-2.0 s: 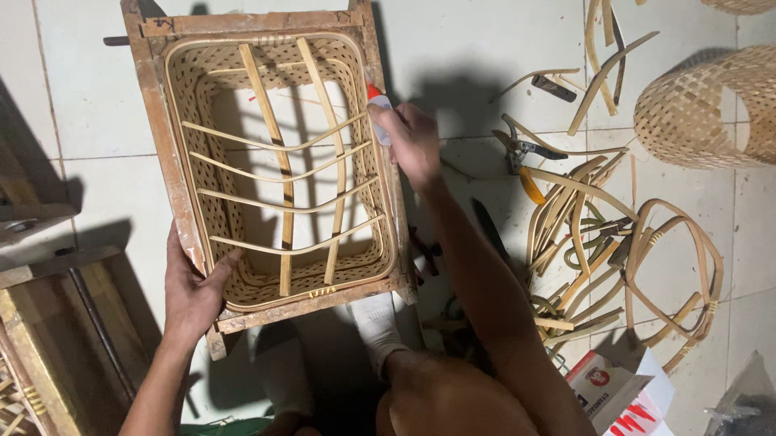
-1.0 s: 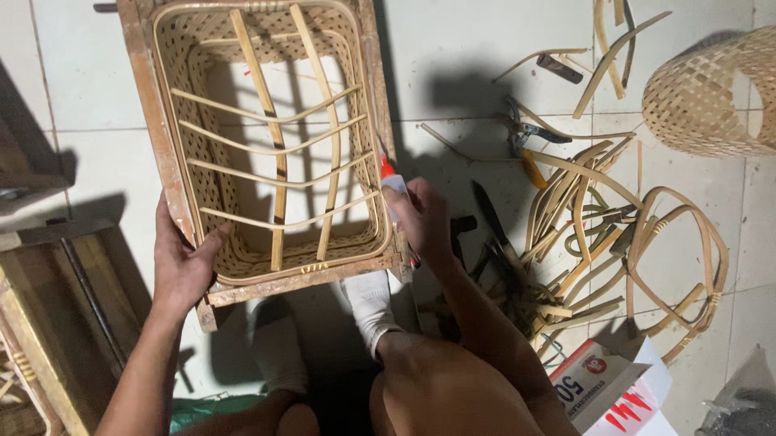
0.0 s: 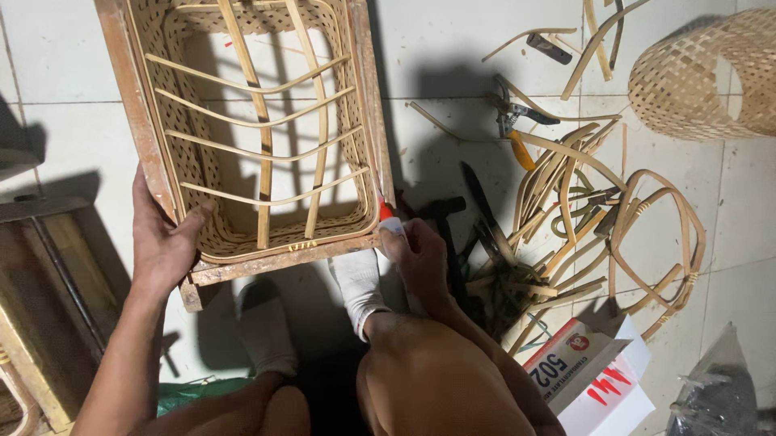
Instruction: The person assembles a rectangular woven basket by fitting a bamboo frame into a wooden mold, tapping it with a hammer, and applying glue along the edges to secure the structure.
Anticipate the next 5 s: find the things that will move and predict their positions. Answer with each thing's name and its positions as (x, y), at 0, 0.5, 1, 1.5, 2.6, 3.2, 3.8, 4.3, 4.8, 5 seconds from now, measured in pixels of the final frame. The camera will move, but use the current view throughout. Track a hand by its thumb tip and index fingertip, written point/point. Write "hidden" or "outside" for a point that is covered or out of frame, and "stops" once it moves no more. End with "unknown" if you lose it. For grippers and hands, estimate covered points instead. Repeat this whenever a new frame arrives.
wooden mold with rectangular woven basket: (252, 111) (262, 102) (256, 115) (251, 118) (253, 129) (247, 120) (250, 111) (249, 123) stops
glue bottle with red nozzle: (393, 230) (386, 247) (374, 245) (385, 244) (320, 259) (285, 268) (266, 269) (158, 184) (130, 199) (137, 185)
left hand: (208, 206)/(152, 157) (214, 276)/(165, 231) (212, 277)/(164, 236) (206, 281)/(160, 241) (207, 289)/(158, 248) (210, 289)/(157, 250) (210, 288)/(158, 247) (188, 272)/(151, 239) stops
right hand: (388, 233)/(399, 248) (388, 258)/(390, 231) (388, 263)/(379, 232) (399, 258)/(387, 228) (338, 274)/(320, 246) (301, 279)/(283, 253) (287, 280)/(268, 254) (168, 170)/(136, 164) (135, 187)/(108, 181) (130, 166)/(107, 163)

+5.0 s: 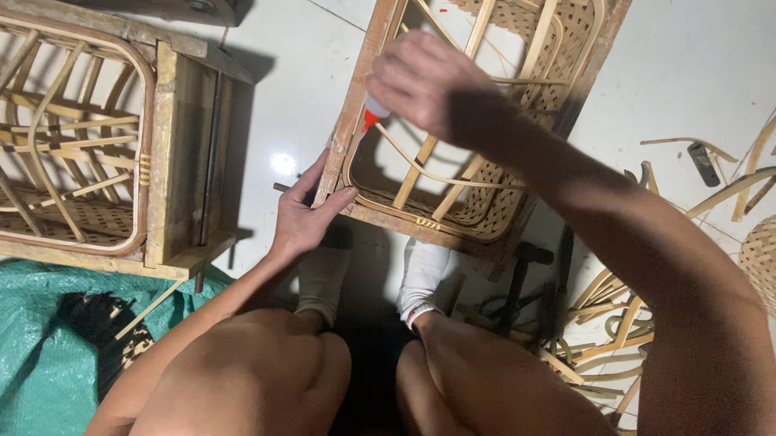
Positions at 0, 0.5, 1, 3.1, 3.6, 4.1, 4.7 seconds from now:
glue bottle with red nozzle: (378, 105) (401, 74) (394, 70) hidden hidden outside outside
right hand: (382, 87)/(372, 76) (417, 62)/(410, 49) (408, 54)/(396, 44) unknown

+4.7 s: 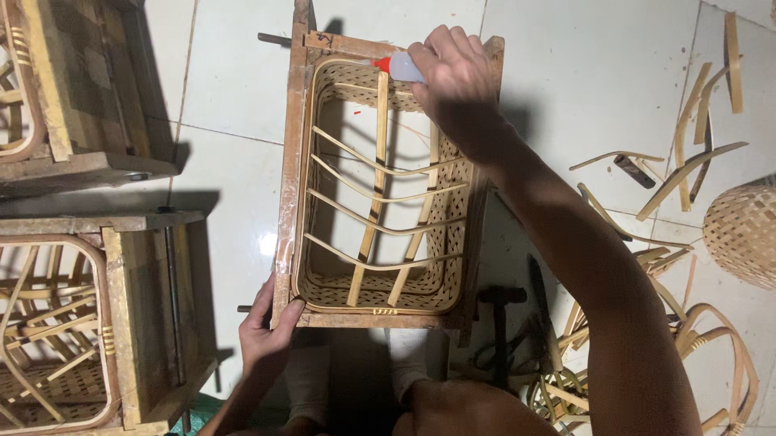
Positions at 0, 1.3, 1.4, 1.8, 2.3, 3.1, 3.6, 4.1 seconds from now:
wooden mold with rectangular woven basket: (388, 187) (376, 188) (374, 187) (370, 180) (366, 177) stops
glue bottle with red nozzle: (405, 67) (468, 75) (485, 77) (488, 188) (480, 173) (475, 213) (475, 256) (473, 310)
left hand: (297, 304)/(278, 273) (290, 302)/(274, 272) (289, 302)/(273, 272) (282, 297)/(273, 273) (283, 291)/(276, 272) (281, 294)/(274, 272) stops
right hand: (420, 77)/(414, 52) (487, 84)/(481, 64) (502, 83)/(498, 64) (485, 189)/(476, 194) (477, 169)/(479, 189) (474, 217)/(474, 233) (472, 256)/(473, 272) (468, 310)/(468, 321)

